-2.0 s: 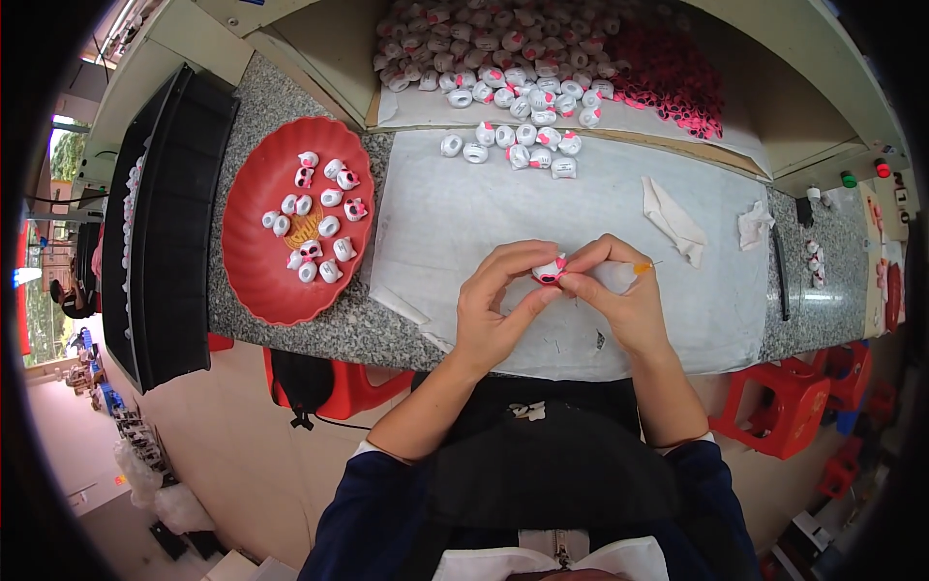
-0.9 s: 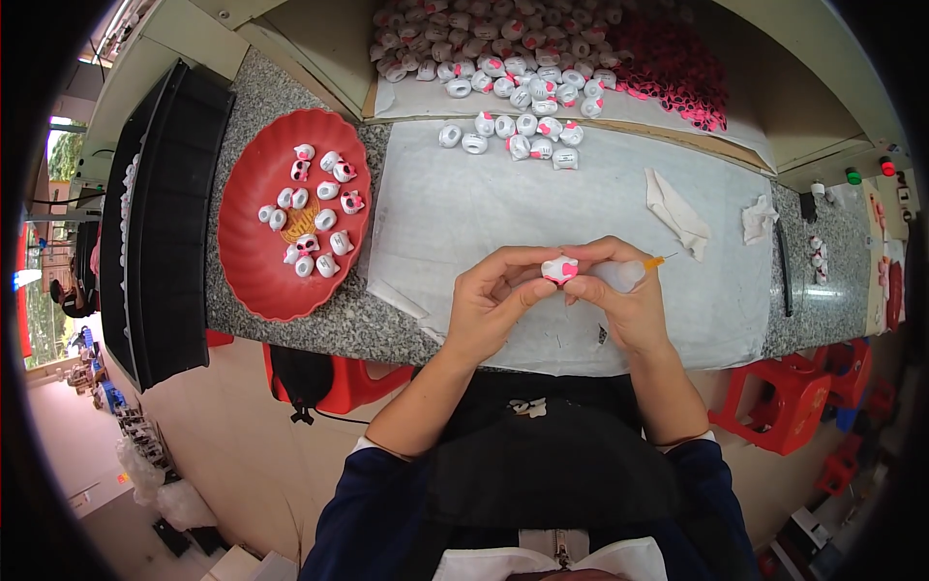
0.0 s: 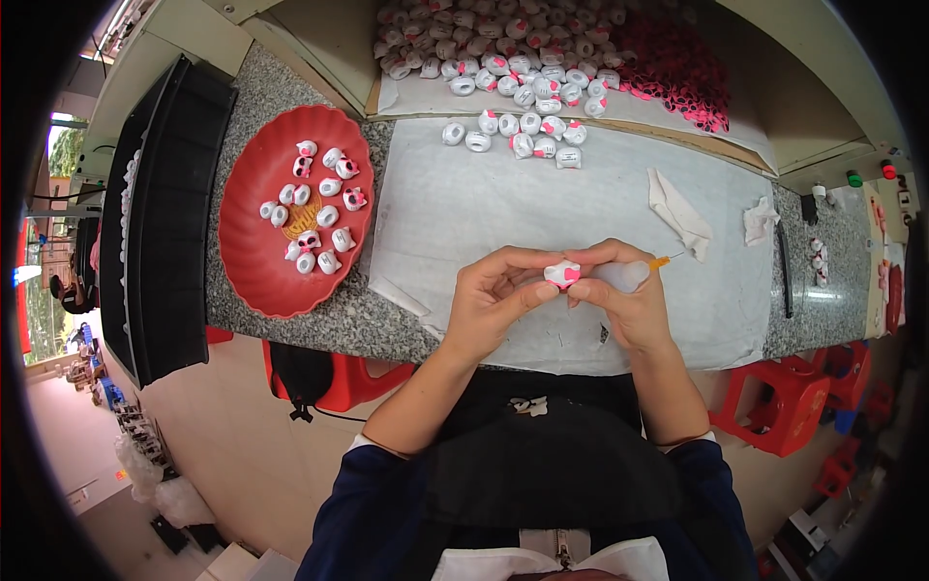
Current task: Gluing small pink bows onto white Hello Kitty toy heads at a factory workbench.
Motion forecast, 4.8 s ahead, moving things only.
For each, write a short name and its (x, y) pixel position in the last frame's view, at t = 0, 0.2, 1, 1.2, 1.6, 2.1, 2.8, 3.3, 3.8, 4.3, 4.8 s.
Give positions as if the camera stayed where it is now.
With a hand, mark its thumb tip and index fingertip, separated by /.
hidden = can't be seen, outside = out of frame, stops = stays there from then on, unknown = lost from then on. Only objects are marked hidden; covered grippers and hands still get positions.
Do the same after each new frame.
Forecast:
translucent glue bottle with orange nozzle: (624, 275) (624, 272) (640, 265) (630, 253) (628, 241) (671, 271) (647, 288) (629, 300) (625, 304) (621, 307) (646, 285)
white Hello Kitty head: (562, 273) (562, 269) (367, 194) (355, 186) (315, 161) stops
white Hello Kitty head: (453, 134) (453, 134) (453, 134) (453, 134) (457, 160) (538, 241) (537, 246) (536, 248) (541, 249) (543, 255) (530, 245)
left hand: (554, 289)/(555, 257) (556, 289)/(557, 255) (390, 206)/(369, 179) (370, 184)/(350, 157) (462, 177)/(466, 150) (543, 264)/(533, 223) (544, 270)/(532, 223) (543, 268)/(531, 224) (548, 272)/(538, 226) (550, 275)/(546, 234) (538, 266)/(530, 226)
right hand: (573, 287)/(571, 258) (574, 285)/(571, 256) (602, 272)/(616, 198) (604, 270)/(626, 200) (624, 261)/(620, 206) (663, 284)/(684, 254) unknown

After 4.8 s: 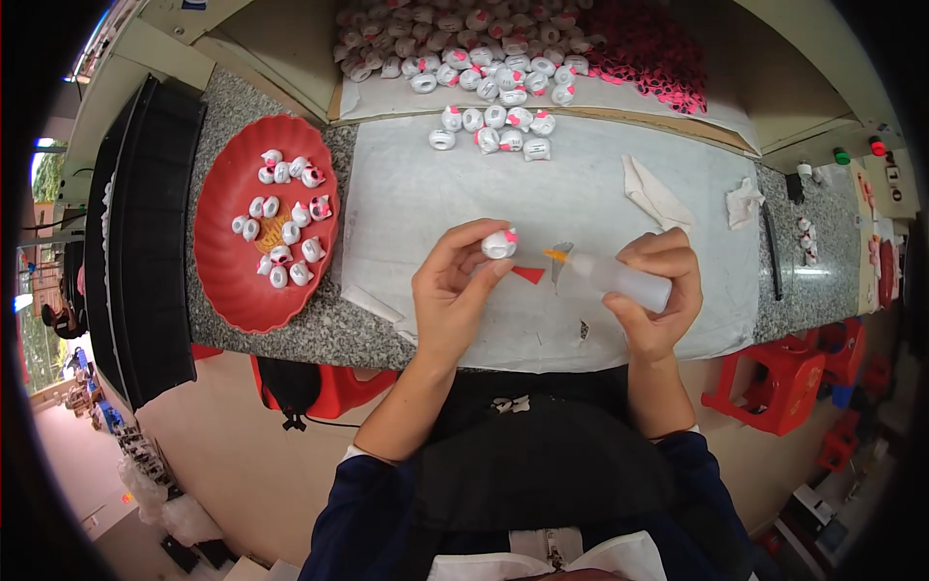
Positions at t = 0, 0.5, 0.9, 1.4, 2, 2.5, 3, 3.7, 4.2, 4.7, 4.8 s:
translucent glue bottle with orange nozzle: (623, 280) (632, 93) (647, 128) (636, 266) (599, 264) (583, 271) (590, 271) stops
white Hello Kitty head: (499, 244) (487, 240) (486, 240) (511, 250) (523, 260) (521, 262) (528, 277) (530, 283) (524, 287) (526, 297) (526, 286)
tiny pink toy sunglasses: hidden hidden (629, 125) (563, 263) (527, 269) (530, 275) (533, 287) (536, 294) (534, 298) (543, 304) (542, 293)
left hand: (510, 265)/(498, 225) (500, 260)/(482, 219) (503, 258)/(486, 217) (516, 268)/(504, 227) (523, 280)/(519, 239) (517, 278)/(516, 242) (521, 291)/(526, 258) (530, 299)/(533, 261) (527, 312)/(528, 271) (532, 308)/(537, 274) (536, 302)/(540, 268)
right hand: (598, 296)/(636, 262) (633, 99)/(629, 76) (642, 128)/(636, 108) (579, 265)/(586, 253) (545, 266)/(557, 261) (530, 285)/(534, 243) (537, 293)/(538, 258) (544, 295)/(540, 263) (540, 301)/(538, 267) (551, 300)/(547, 269) (548, 296)/(546, 263)

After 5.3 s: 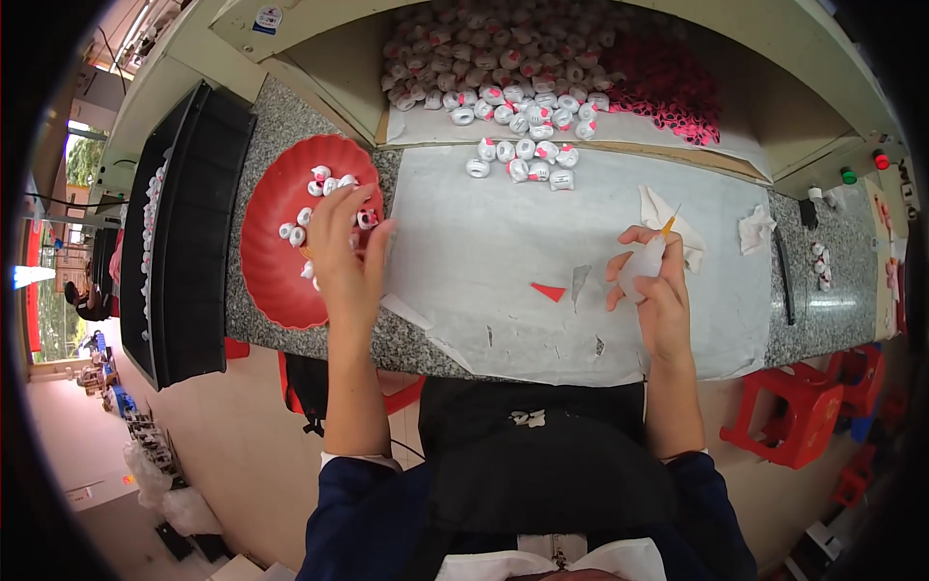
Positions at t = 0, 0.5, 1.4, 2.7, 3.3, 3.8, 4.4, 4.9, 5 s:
translucent glue bottle with orange nozzle: (646, 263) (644, 253) (620, 307) (612, 314) (607, 319) (619, 310) (659, 120) (683, 152) (683, 211)
white Hello Kitty head: (444, 247) (346, 211) stops
white Hello Kitty head: (562, 180) (552, 207) (530, 264) (535, 269) (538, 274) (537, 272) (519, 261) (523, 262) (526, 267)
tiny pink toy sunglasses: hidden hidden hidden hidden hidden hidden hidden (652, 133) (641, 192)
left hand: (383, 220)/(371, 197) (555, 196)/(559, 183) (533, 284)/(526, 242) (538, 288)/(534, 246) (543, 294)/(542, 252) (543, 291)/(543, 249) (529, 281)/(519, 239) stops
right hand: (645, 276)/(642, 235) (645, 270)/(645, 222) (599, 329)/(644, 294) (586, 336)/(630, 307) (577, 341)/(622, 309) (596, 326)/(636, 297) (656, 122)/(659, 101) (655, 144)/(652, 125) (647, 203)/(643, 191)

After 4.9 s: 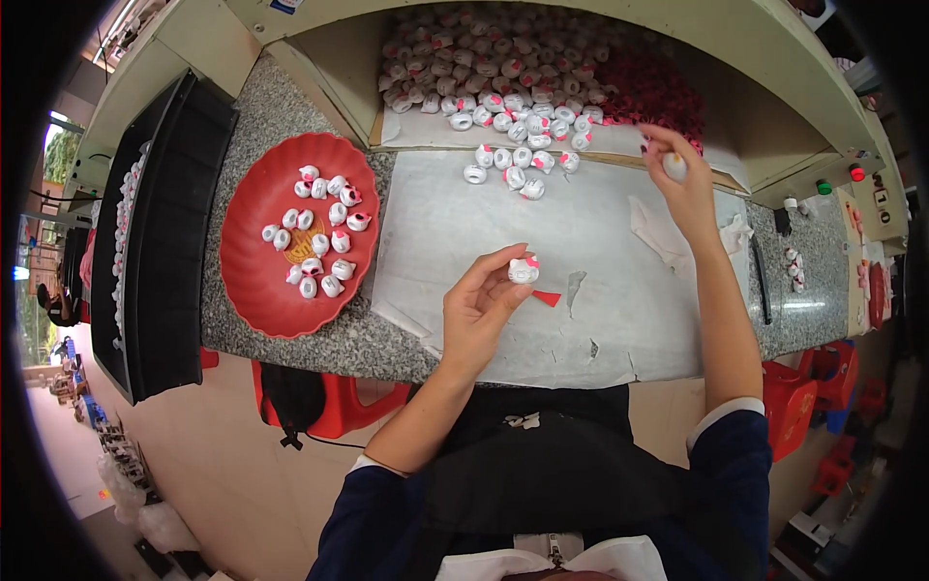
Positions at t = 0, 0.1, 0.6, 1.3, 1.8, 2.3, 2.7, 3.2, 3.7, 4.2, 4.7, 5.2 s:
translucent glue bottle with orange nozzle: (674, 166) (674, 221) (618, 298) (604, 294) (607, 296) (608, 301) (608, 306) (612, 306) (605, 296) (618, 275) (654, 266) (628, 309)
white Hello Kitty head: (523, 269) (526, 275) (538, 285) (537, 287) (553, 300) (554, 298) (552, 313) (566, 310) (533, 296) (299, 236) stops
white Hello Kitty head: (533, 189) (533, 189) (533, 189) (533, 189) (533, 189) (533, 189) (533, 189) (533, 189) (533, 189) (532, 179) (531, 260) (520, 273)
tiny pink toy sunglasses: (644, 147) (635, 202) (558, 300) (549, 300) (557, 310) (558, 308) (557, 321) hidden hidden hidden hidden hidden
left hand: (530, 290)/(521, 246) (530, 294)/(521, 250) (539, 302)/(543, 266) (540, 301)/(540, 268) (547, 311)/(551, 284) (549, 314)/(552, 282) (555, 332)/(555, 298) (562, 328)/(561, 303) (535, 310)/(535, 291) (538, 211)/(549, 184) (542, 279)/(538, 253) (529, 290)/(516, 259)
right hand: (647, 157)/(645, 139) (640, 213)/(637, 202) (570, 304)/(578, 296) (562, 297)/(575, 287) (563, 311)/(565, 283) (565, 311)/(565, 283) (563, 322)/(562, 295) (570, 322)/(570, 295) (561, 313)/(558, 271) (614, 293)/(607, 254) (647, 283)/(657, 250) (612, 332)/(649, 297)

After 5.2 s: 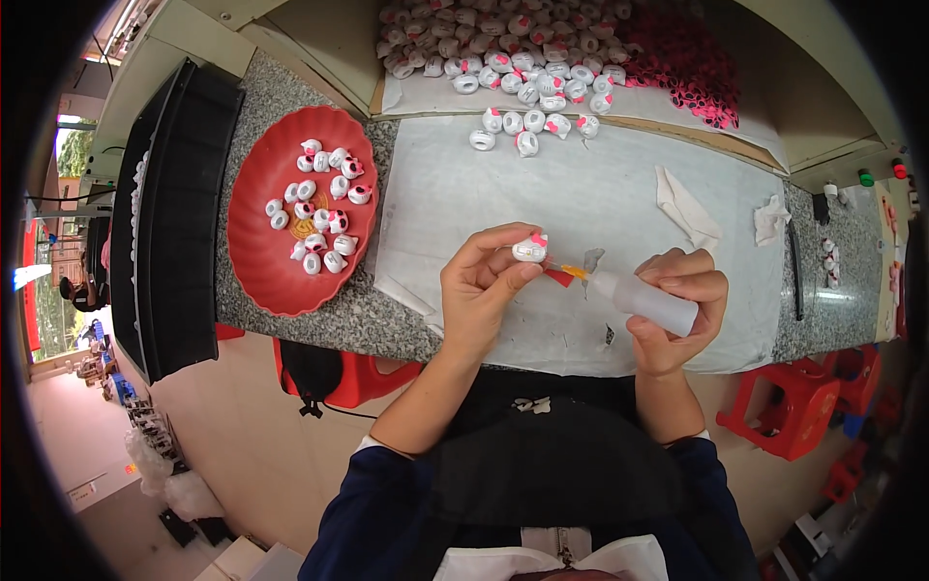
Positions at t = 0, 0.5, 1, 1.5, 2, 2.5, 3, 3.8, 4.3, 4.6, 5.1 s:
translucent glue bottle with orange nozzle: (644, 299) (629, 306) (629, 309) (625, 311) (621, 312) (628, 312) (717, 177) (707, 215) (628, 280) (623, 280) (617, 289)
white Hello Kitty head: (530, 248) (533, 249) (533, 250) (536, 253) (538, 257) (540, 253) (513, 243) (531, 250) (553, 266) (556, 266) (563, 288)
tiny pink toy sunglasses: hidden hidden hidden hidden hidden hidden hidden (645, 200) (558, 276) (556, 278) (564, 303)
left hand: (537, 269)/(524, 233) (541, 273)/(526, 228) (541, 273)/(528, 229) (545, 277)/(529, 232) (549, 279)/(536, 236) (550, 275)/(542, 236) (523, 262)/(506, 224) (535, 269)/(522, 230) (551, 282)/(554, 249) (558, 289)/(555, 250) (550, 305)/(558, 270)
right hand: (624, 326)/(670, 287) (592, 330)/(653, 294) (594, 327)/(650, 296) (586, 332)/(644, 299) (582, 333)/(639, 300) (589, 328)/(642, 300) (701, 188)/(710, 162) (659, 206)/(665, 203) (576, 280)/(583, 271) (575, 279)/(586, 264) (565, 306)/(567, 271)

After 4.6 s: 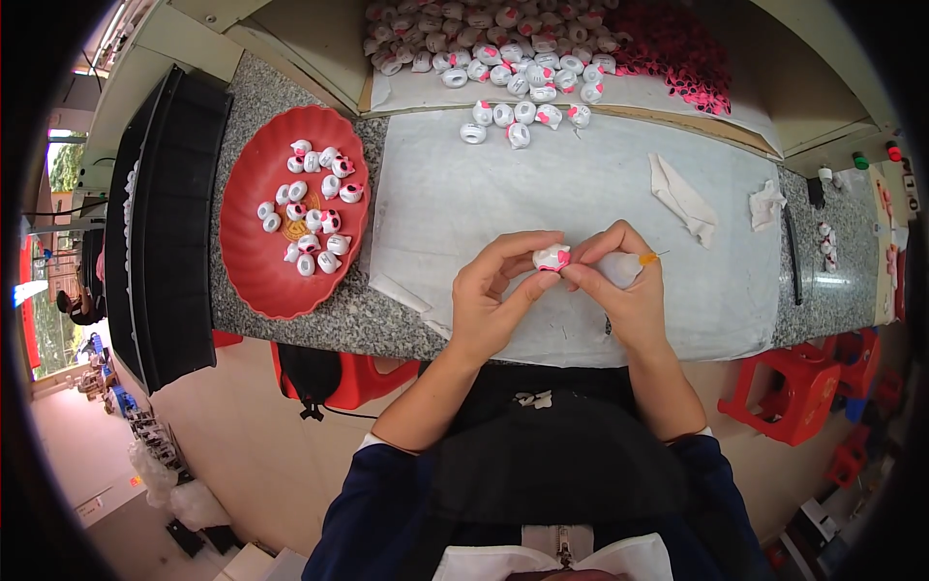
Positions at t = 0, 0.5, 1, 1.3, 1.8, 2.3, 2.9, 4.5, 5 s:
translucent glue bottle with orange nozzle: (620, 269) (614, 277) (617, 275) (621, 275) (617, 275) (626, 273) (662, 248) (627, 296) (631, 294)
white Hello Kitty head: (552, 257) (560, 279) (563, 270) (569, 273) (560, 283) (575, 266) (338, 211) stops
white Hello Kitty head: (518, 135) (518, 135) (518, 135) (518, 135) (518, 135) (518, 135) (518, 135) (536, 245) (537, 245)
tiny pink toy sunglasses: (552, 269) (561, 294) (564, 283) (568, 286) hidden hidden hidden hidden hidden
left hand: (554, 280)/(550, 241) (547, 296)/(554, 261) (551, 288)/(557, 253) (555, 289)/(562, 255) (552, 300)/(555, 269) (567, 285)/(573, 253) (364, 209)/(345, 186) (543, 265)/(532, 222) (545, 267)/(533, 224)
right hand: (571, 269)/(581, 254) (562, 297)/(563, 262) (572, 286)/(565, 252) (574, 287)/(570, 256) (571, 301)/(563, 269) (581, 280)/(578, 251) (638, 260)/(654, 193) (596, 321)/(648, 284) (600, 319)/(651, 284)

